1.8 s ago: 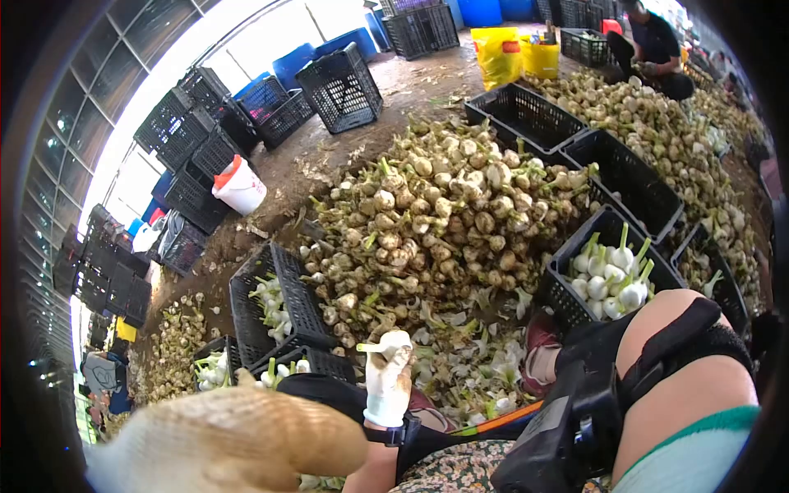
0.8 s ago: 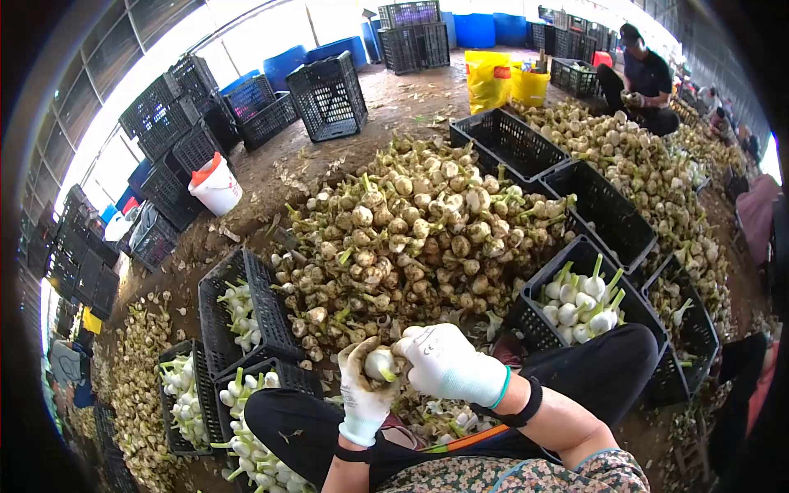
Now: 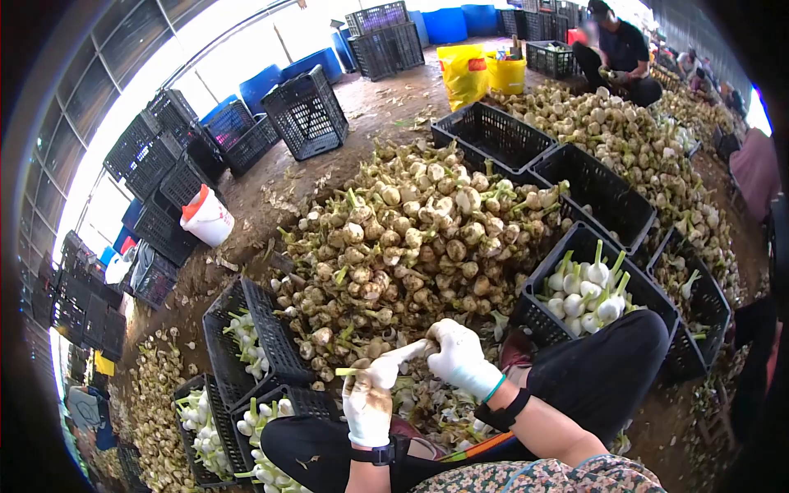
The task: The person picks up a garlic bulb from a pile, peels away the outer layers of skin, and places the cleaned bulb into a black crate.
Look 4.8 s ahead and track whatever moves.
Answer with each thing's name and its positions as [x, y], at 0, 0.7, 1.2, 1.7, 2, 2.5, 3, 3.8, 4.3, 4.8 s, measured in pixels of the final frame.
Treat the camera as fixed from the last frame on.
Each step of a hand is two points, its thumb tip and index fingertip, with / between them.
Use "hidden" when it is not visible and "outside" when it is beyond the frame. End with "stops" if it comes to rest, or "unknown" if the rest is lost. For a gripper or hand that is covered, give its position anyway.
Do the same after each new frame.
garlic bulb: [382, 371] [271, 319] hidden hidden hidden hidden hidden hidden hidden hidden
garlic bulb: hidden hidden [391, 326] [391, 359] [392, 366] [386, 358] [397, 372] [381, 366] [370, 364] hidden
left hand: [363, 372]/[367, 362] [247, 337]/[267, 317] [397, 336]/[381, 314] [412, 370]/[380, 353] [412, 371]/[383, 353] [391, 366]/[376, 347] [386, 388]/[387, 361] [372, 371]/[369, 359] [347, 367]/[359, 354] [314, 325]/[319, 324]
right hand: [430, 347]/[431, 338] [465, 276]/[474, 260] [400, 321]/[386, 315] [396, 355]/[392, 349] [409, 360]/[400, 349] [434, 366]/[406, 348] [444, 331]/[438, 325] [398, 365]/[396, 362] [459, 363]/[460, 349] [478, 287]/[497, 276]

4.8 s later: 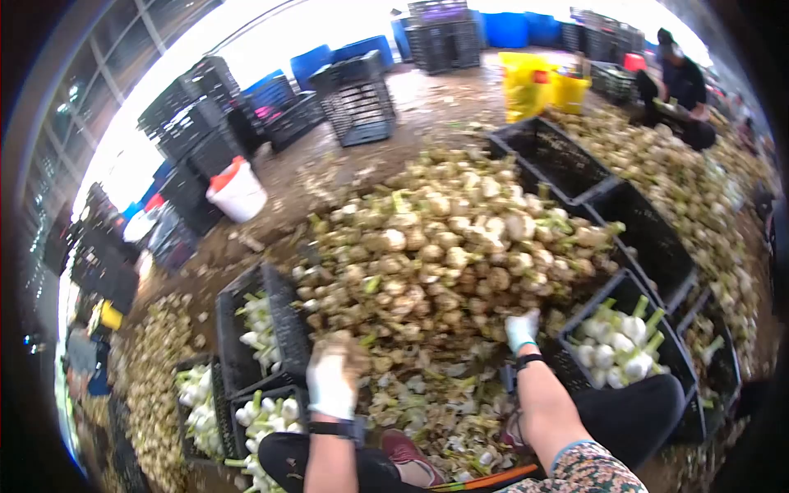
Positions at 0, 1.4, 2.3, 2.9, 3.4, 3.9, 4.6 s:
garlic bulb: hidden [414, 405] [414, 397] [403, 423] [413, 422] [401, 414] [586, 358]
left hand: [338, 344]/[343, 343] [433, 417]/[403, 393] [413, 396]/[408, 378] [419, 439]/[397, 391] [427, 432]/[410, 394] [371, 417]/[395, 390] [416, 375]/[410, 357]
right hand: [513, 319]/[532, 310] [438, 412]/[428, 393] [461, 408]/[441, 390] [450, 404]/[453, 381] [440, 415]/[438, 402] [474, 388]/[476, 381] [577, 323]/[567, 318]

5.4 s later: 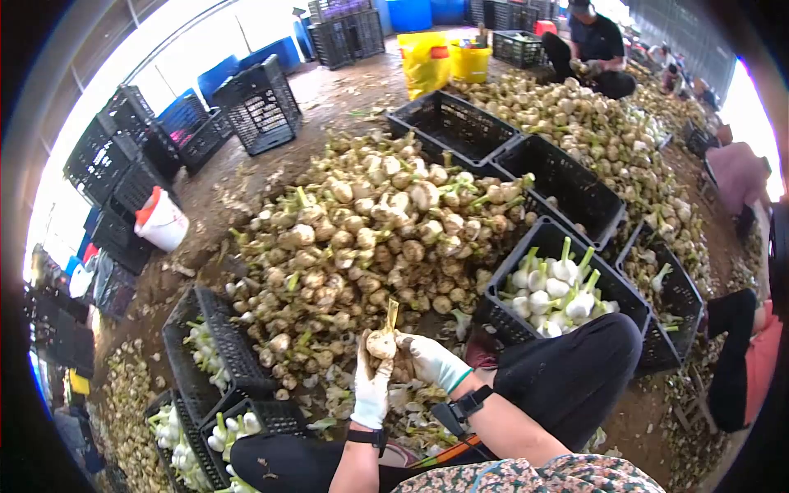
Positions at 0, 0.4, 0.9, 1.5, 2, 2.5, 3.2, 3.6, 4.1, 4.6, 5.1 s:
garlic bulb: [382, 344] [366, 372] [366, 375] [366, 371] [369, 381] [359, 382] [356, 395] [352, 386] [347, 384] [326, 378] [181, 340]
left hand: [388, 358]/[369, 333] [379, 385]/[345, 356] [384, 387]/[350, 362] [373, 382]/[349, 361] [350, 382]/[358, 368] [370, 388]/[353, 367] [363, 409]/[352, 372] [359, 390]/[341, 372] [311, 386]/[325, 362] [296, 370]/[312, 358] [201, 349]/[212, 336]
right hand: [396, 333]/[378, 336] [370, 357]/[368, 354] [379, 370]/[368, 357] [383, 362]/[375, 352] [406, 374]/[384, 364] [386, 371]/[379, 370] [375, 394]/[382, 388] [381, 391]/[377, 377] [412, 351]/[413, 343] [343, 375]/[342, 370] [369, 250]/[369, 227]

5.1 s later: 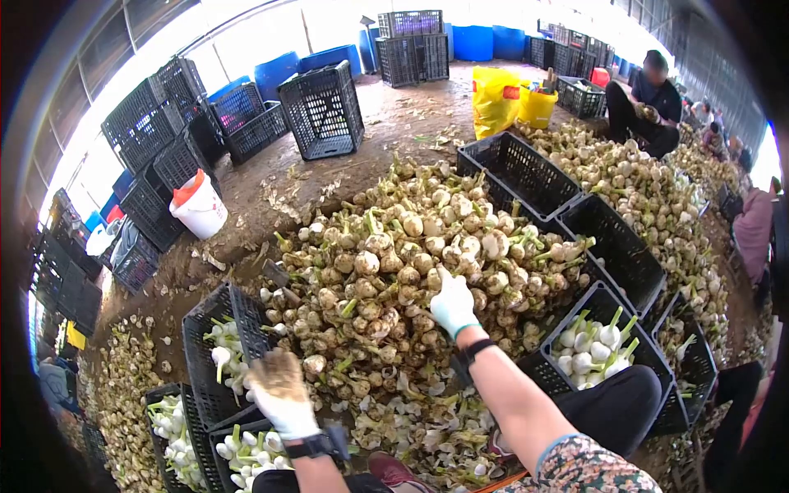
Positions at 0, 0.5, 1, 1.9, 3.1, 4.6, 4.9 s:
garlic bulb: hidden [409, 371] [435, 420] [438, 429] [420, 429] [209, 357] hidden
garlic bulb: hidden hidden hidden hidden hidden [425, 297] [448, 309]
left hand: [245, 372]/[259, 359] [405, 375]/[393, 348] [450, 430]/[421, 405] [450, 433]/[435, 404] [419, 436]/[404, 419] [218, 377]/[231, 348] [394, 380]/[364, 351]
right hand: [440, 294]/[443, 269] [419, 379]/[415, 359] [447, 416]/[437, 407] [461, 425]/[454, 416] [440, 449]/[434, 435] [419, 305]/[430, 284] [443, 304]/[440, 300]

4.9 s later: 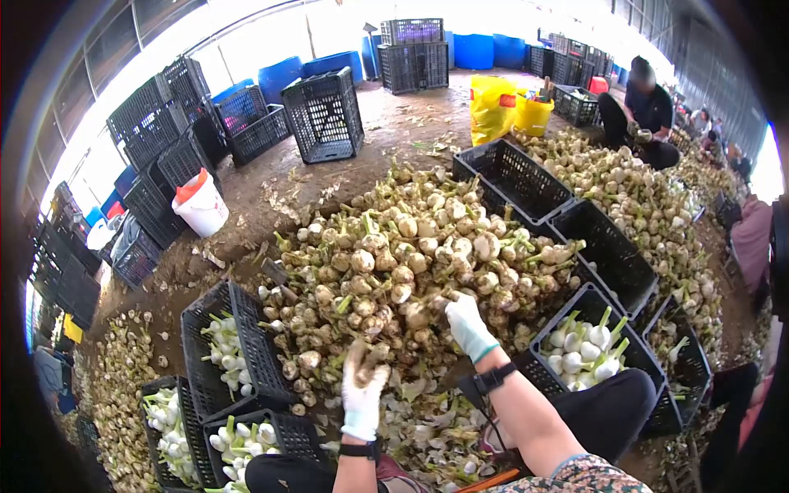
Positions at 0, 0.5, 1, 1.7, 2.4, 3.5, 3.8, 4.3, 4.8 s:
garlic bulb: [439, 304] [421, 400] [425, 416] [426, 420] [411, 436] [409, 426] [387, 421] [389, 410] [235, 354]
left hand: [384, 369]/[357, 341] [434, 413]/[410, 389] [440, 426]/[420, 402] [426, 427]/[419, 401] [429, 453]/[404, 410] [395, 432]/[392, 423] [366, 428]/[362, 409] [366, 421]/[374, 403] [236, 382]/[251, 357]
right hand: [434, 299]/[431, 296] [426, 395]/[419, 383] [446, 416]/[435, 406] [468, 423]/[445, 408] [451, 410]/[450, 385] [444, 413]/[444, 402] [439, 417]/[436, 400] [431, 387]/[429, 381] [413, 323]/[420, 307]

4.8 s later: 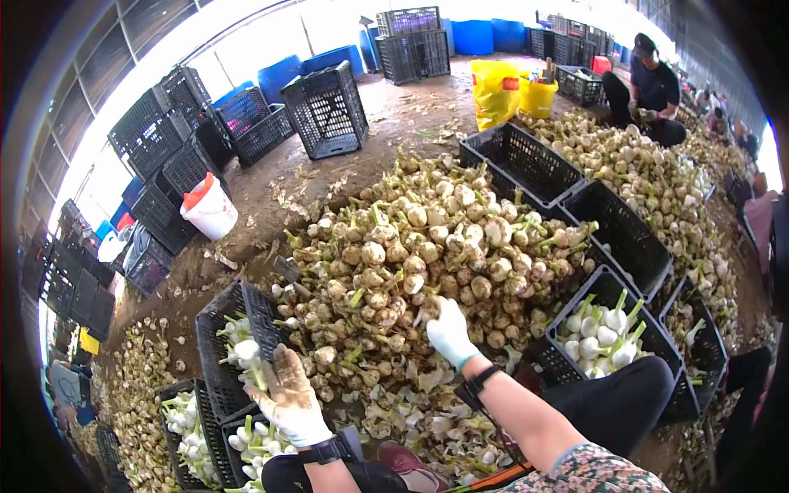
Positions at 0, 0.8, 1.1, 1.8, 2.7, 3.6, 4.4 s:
garlic bulb: [430, 308] [413, 393] [426, 412] [431, 413] [425, 438] [411, 417] hidden
left hand: [248, 382]/[262, 356] [431, 400]/[397, 373] [443, 417]/[414, 392] [431, 419]/[420, 396] [447, 448]/[418, 404] [389, 417]/[396, 396] [351, 387]/[362, 377]
right hand: [426, 314]/[432, 297] [434, 389]/[428, 367] [436, 403]/[431, 393] [452, 413]/[446, 398] [452, 434]/[436, 417] [455, 393]/[456, 382] [471, 369]/[469, 358]

